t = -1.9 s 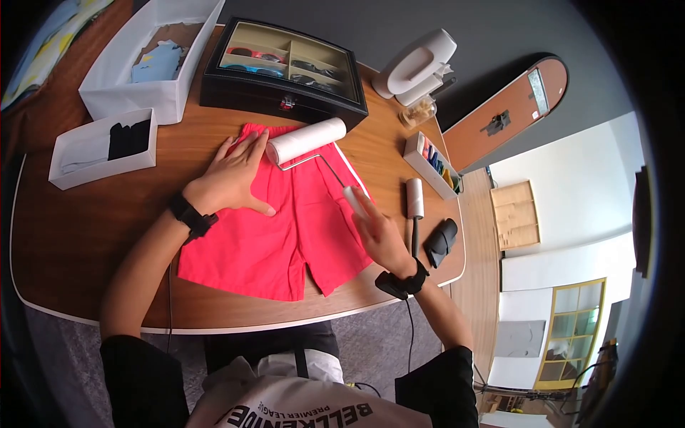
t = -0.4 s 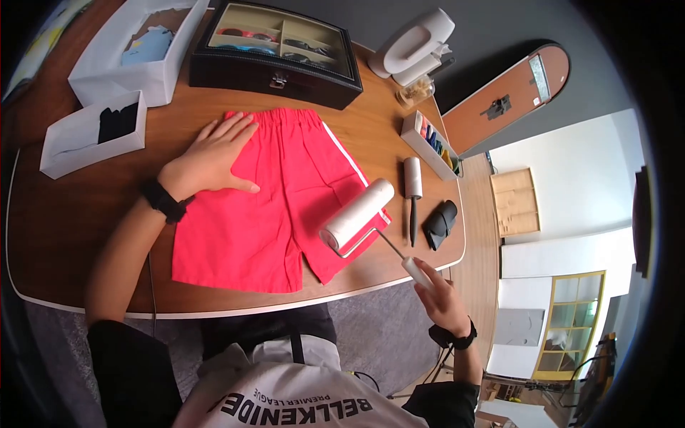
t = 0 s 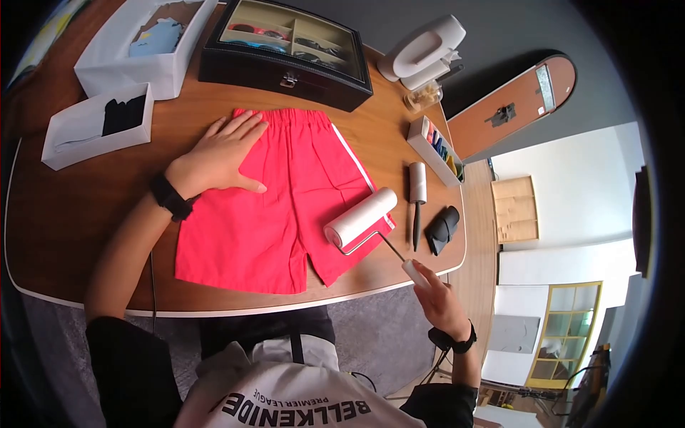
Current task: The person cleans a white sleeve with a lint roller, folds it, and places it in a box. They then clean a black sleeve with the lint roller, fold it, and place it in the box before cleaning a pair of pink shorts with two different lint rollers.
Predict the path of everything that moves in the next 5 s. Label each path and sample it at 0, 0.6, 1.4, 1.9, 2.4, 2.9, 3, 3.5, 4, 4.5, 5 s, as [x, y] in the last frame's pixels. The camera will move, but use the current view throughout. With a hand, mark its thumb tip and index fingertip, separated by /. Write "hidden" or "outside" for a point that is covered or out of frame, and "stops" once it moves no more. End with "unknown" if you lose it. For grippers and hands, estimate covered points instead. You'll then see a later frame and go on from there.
large lint roller with white handle: [361, 218] [371, 241] [309, 130] [310, 132] [368, 228] [344, 213] [339, 214] [346, 227] [359, 257] [353, 215] [308, 140]
right hand: [416, 289]/[416, 261] [435, 310]/[432, 281] [375, 205]/[371, 175] [374, 210]/[371, 180] [415, 295]/[416, 278] [399, 291]/[401, 270] [394, 290]/[395, 267] [394, 294]/[394, 278] [403, 319]/[409, 316] [399, 291]/[397, 292] [364, 211]/[366, 209]

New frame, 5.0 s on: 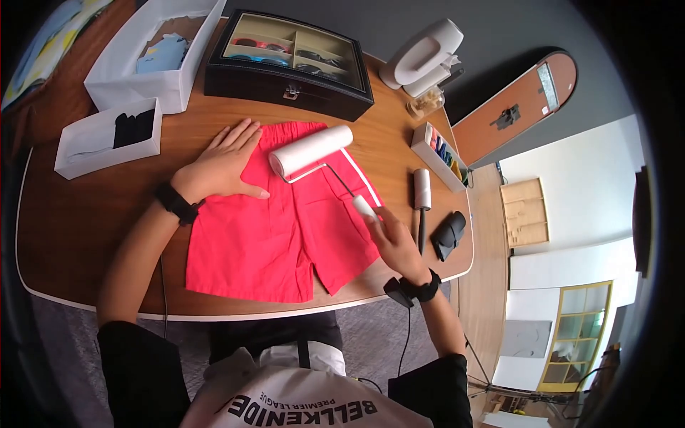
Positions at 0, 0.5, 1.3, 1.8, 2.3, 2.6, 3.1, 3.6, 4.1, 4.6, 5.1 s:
large lint roller with white handle: [311, 151] [301, 128] [379, 257] [351, 202] [302, 128] [318, 156] [388, 275] [388, 191] [245, 210] [258, 183] [242, 138]
right hand: [367, 219]/[369, 216] [355, 195]/[354, 195] [427, 313]/[425, 308] [405, 272]/[402, 262] [363, 195]/[360, 194] [378, 222]/[375, 215] [437, 329]/[435, 321] [419, 297]/[411, 280] [311, 311]/[299, 285] [326, 209]/[324, 179] [351, 189]/[353, 182]

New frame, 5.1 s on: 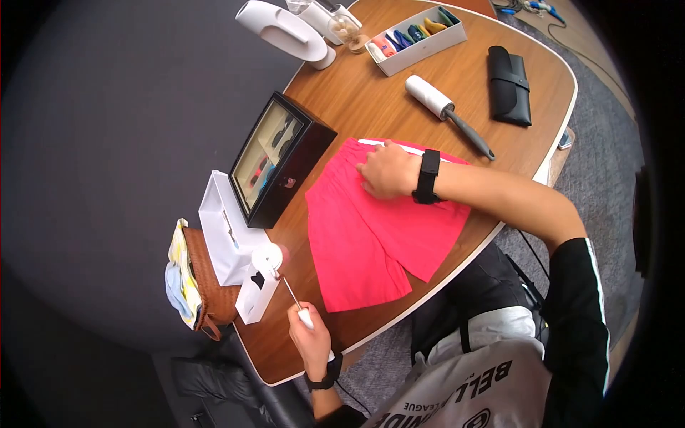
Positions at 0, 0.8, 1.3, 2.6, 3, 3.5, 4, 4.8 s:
large lint roller with white handle: [269, 260] [314, 194] [322, 220] [326, 242] [316, 181] [327, 232] [337, 303] [372, 267]
left hand: [310, 306]/[308, 306] [326, 251]/[320, 244] [335, 280]/[319, 255] [328, 315]/[322, 301] [317, 251]/[309, 238] [337, 308]/[325, 289] [341, 366]/[340, 353] [361, 344]/[355, 326]
right hand: [369, 190]/[375, 175] [381, 185]/[372, 169] [382, 183]/[371, 170] [378, 179]/[372, 167] stops

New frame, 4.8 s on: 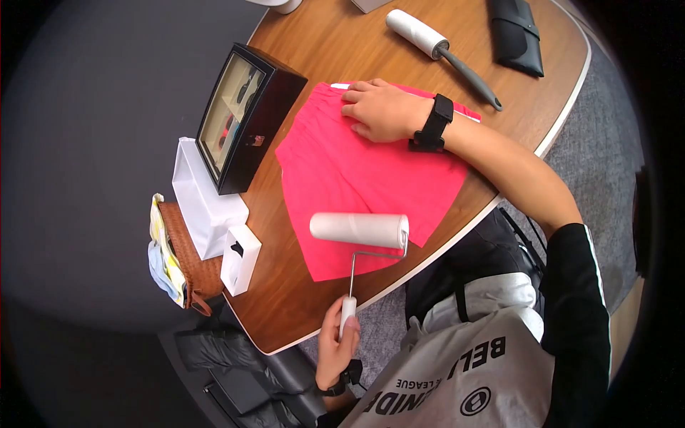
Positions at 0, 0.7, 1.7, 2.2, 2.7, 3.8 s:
large lint roller with white handle: [359, 230] [358, 208] [311, 231] [281, 146] [291, 163] [309, 205]
left hand: [352, 318]/[343, 297] [356, 311]/[347, 284] [315, 318]/[320, 305] [292, 228]/[296, 214] [311, 252]/[303, 231] [323, 286]/[334, 278]

